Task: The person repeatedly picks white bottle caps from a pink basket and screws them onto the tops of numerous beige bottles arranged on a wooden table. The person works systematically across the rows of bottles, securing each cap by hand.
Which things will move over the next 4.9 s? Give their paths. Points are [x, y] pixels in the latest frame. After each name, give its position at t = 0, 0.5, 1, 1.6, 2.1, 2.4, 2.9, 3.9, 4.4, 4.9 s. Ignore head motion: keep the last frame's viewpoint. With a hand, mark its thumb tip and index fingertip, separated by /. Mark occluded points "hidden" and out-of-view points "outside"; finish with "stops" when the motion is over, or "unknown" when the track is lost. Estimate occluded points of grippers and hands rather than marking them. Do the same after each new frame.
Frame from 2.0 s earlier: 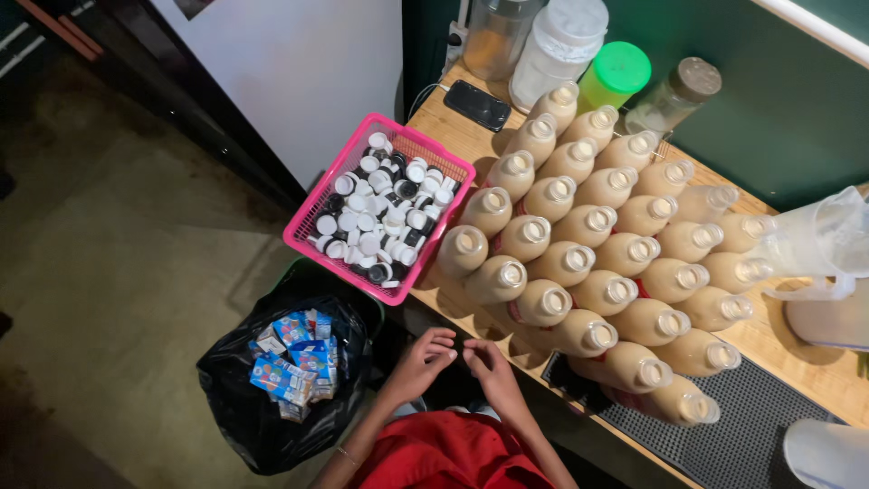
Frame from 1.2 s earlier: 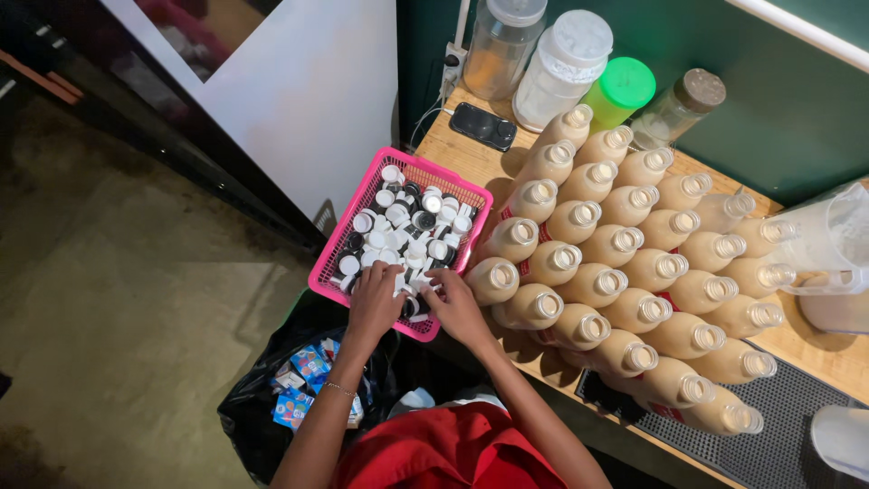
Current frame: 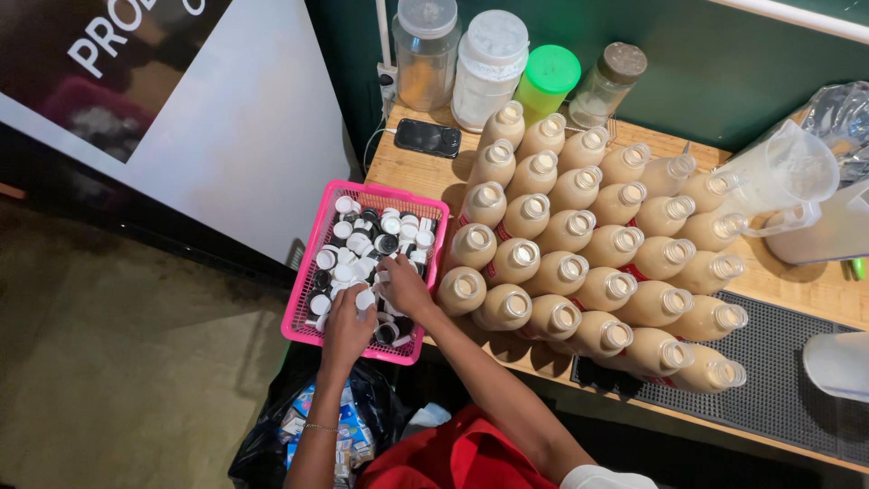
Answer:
white bottle cap: [364, 299] [378, 300] [476, 282] stops
white bottle cap: [384, 276] [397, 282] [514, 306] [515, 305] [518, 304] hidden hidden hidden hidden hidden
left hand: [373, 309]/[366, 288] [386, 297]/[387, 261] [488, 294]/[482, 266] [487, 297]/[471, 270] [482, 300]/[484, 258] [479, 309]/[475, 253] [474, 301]/[467, 264] [456, 302]/[469, 266] [472, 303]/[469, 266] [512, 338]/[505, 284]
right hand: [379, 289]/[379, 272] [390, 297]/[390, 265] [507, 318]/[510, 287] [521, 324]/[509, 293] [522, 319]/[515, 297] [501, 301]/[504, 267] [482, 288]/[470, 266] [475, 288]/[475, 276] [484, 294]/[493, 261] [530, 327]/[522, 304]

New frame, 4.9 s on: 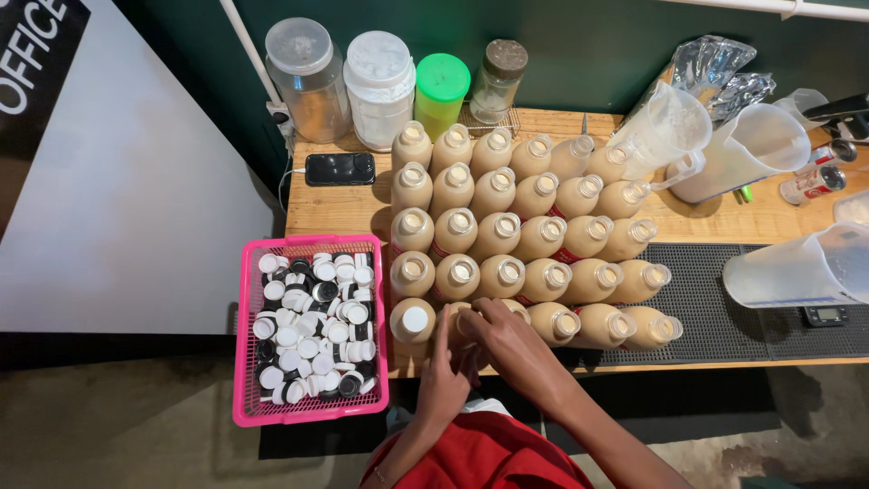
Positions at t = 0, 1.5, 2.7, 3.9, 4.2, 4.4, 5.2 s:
white bottle cap: hidden hidden hidden [287, 337] [307, 341] [322, 345] [339, 338]
white bottle cap: hidden hidden hidden hidden [337, 340] [346, 346] [376, 359]
left hand: [469, 358]/[448, 307] [467, 351]/[450, 306] [454, 371]/[448, 336] [298, 342]/[295, 324] [316, 347]/[307, 339] [325, 355]/[311, 351] [349, 349]/[358, 317]
right hand: [482, 345]/[468, 327] [474, 329]/[466, 311] [453, 337]/[466, 304] [314, 329]/[322, 320] [325, 361]/[327, 327] [331, 356]/[337, 339] [366, 375]/[370, 342]

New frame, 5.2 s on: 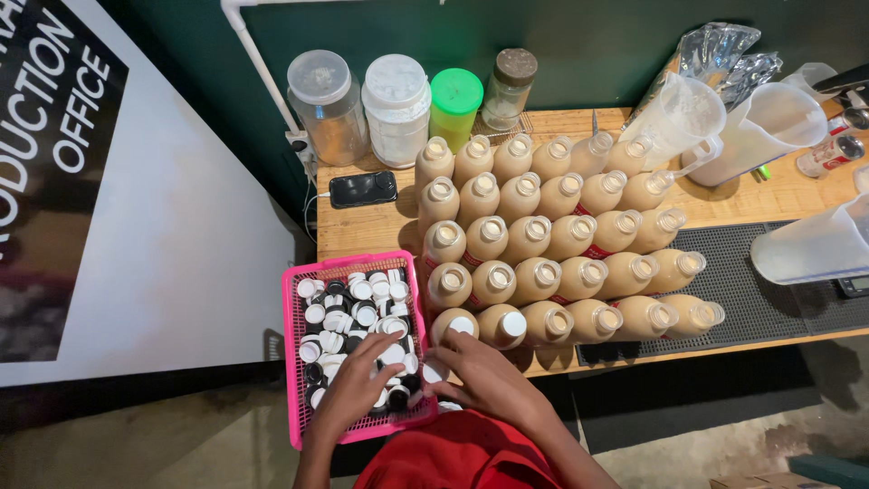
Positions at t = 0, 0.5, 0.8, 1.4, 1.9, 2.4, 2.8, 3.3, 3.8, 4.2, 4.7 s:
white bottle cap: [391, 355] [455, 279] [457, 279] [455, 278] [456, 278] [456, 279] hidden hidden hidden hidden [455, 280]
white bottle cap: [433, 371] [501, 278] stops
left hand: [403, 365]/[405, 332] [468, 291]/[461, 255] [470, 291]/[458, 251] [470, 293]/[458, 257] [472, 298]/[450, 274] [465, 298]/[453, 272] [456, 305]/[449, 269] [446, 302]/[450, 267] [449, 308]/[446, 269] [442, 305]/[449, 269] [473, 310]/[457, 260]
right hand: [427, 388]/[425, 355] [498, 292]/[495, 262] [506, 296]/[490, 267] [511, 295]/[490, 270] [512, 296]/[495, 269] [506, 290]/[489, 262] [465, 286]/[456, 281] [462, 284]/[465, 280] [459, 280]/[459, 279] [460, 282]/[458, 279] [506, 292]/[493, 261]

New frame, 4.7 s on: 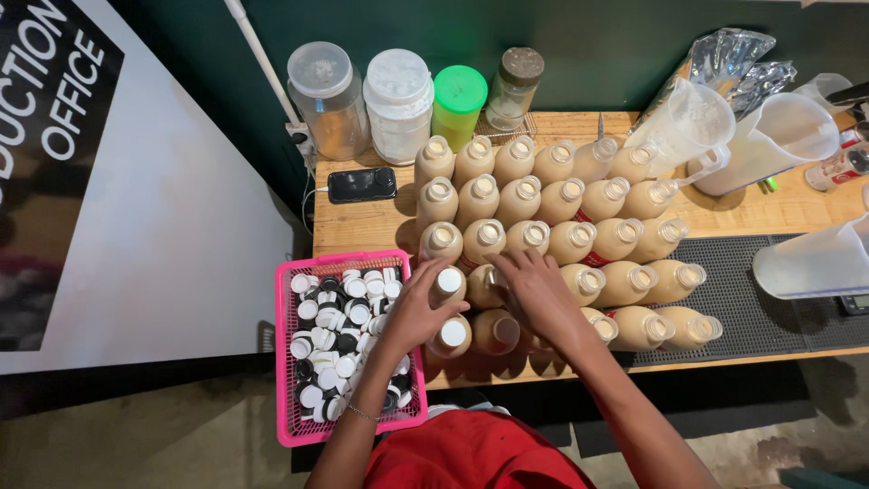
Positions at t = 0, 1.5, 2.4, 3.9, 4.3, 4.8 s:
white bottle cap: hidden hidden hidden [384, 268] [469, 267] [492, 229]
left hand: [466, 310]/[453, 259] [478, 293]/[484, 272] [481, 295]/[487, 265] [388, 276]/[380, 258] [449, 269]/[442, 242] [385, 295]/[383, 271]
right hand: [501, 293]/[489, 261] [501, 280]/[507, 279] [502, 280]/[502, 271] [450, 317]/[445, 276] [466, 285]/[459, 248] [502, 246]/[491, 216]

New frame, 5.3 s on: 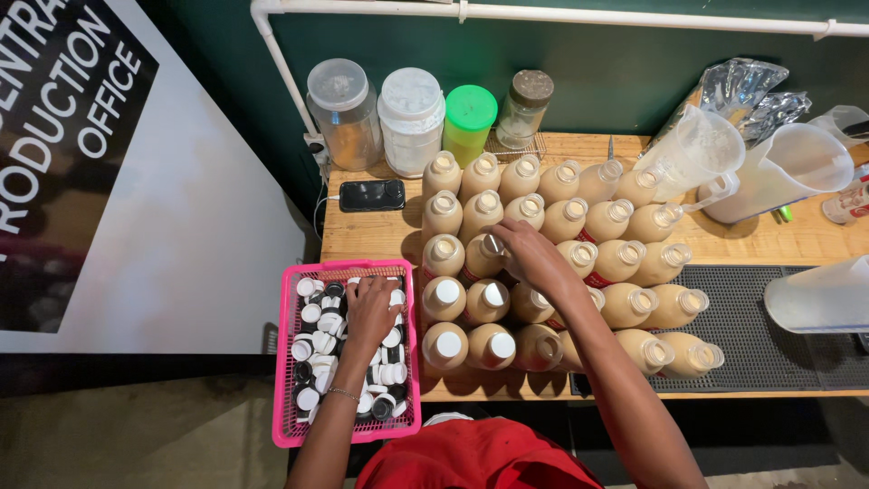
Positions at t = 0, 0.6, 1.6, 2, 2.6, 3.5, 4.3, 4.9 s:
white bottle cap: hidden [390, 291] [399, 278] [399, 275] [405, 254] [428, 240] [444, 245] [441, 246]
left hand: [400, 308]/[398, 285] [401, 295]/[398, 279] [409, 287]/[406, 268] [408, 284]/[404, 265] [411, 259]/[406, 241] [431, 245]/[418, 230] [439, 270]/[435, 229] [442, 269]/[437, 231]
right hand: [502, 262]/[493, 239] [498, 257]/[491, 236] [498, 258]/[489, 232] [501, 253]/[491, 239] [497, 259]/[498, 235] [491, 255]/[495, 243] [448, 257]/[446, 241] [451, 258]/[452, 240]

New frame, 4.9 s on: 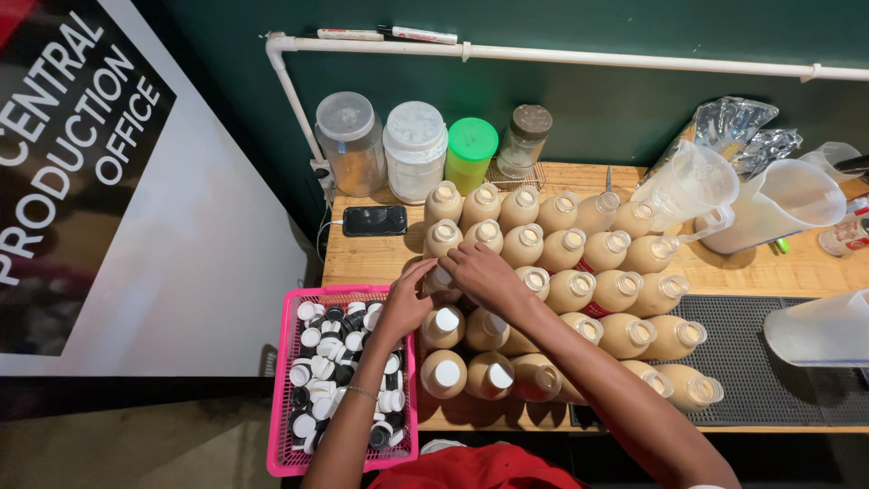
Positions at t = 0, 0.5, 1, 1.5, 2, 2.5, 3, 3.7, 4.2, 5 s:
left hand: [443, 297]/[439, 260] [435, 295]/[437, 262] [434, 297]/[440, 261] [439, 293]/[438, 282] [450, 298]/[443, 261] [475, 286]/[485, 263] [474, 286]/[482, 260] [429, 289]/[431, 265] [337, 357]/[328, 341] [342, 359]/[336, 346]
right hand: [452, 286]/[453, 268] [438, 282]/[449, 264] [436, 282]/[455, 267] [430, 272]/[436, 265] [458, 269]/[465, 260] [501, 281]/[499, 273] [493, 277]/[495, 273] [480, 294]/[486, 261] [381, 385]/[372, 362] [360, 389]/[357, 373]

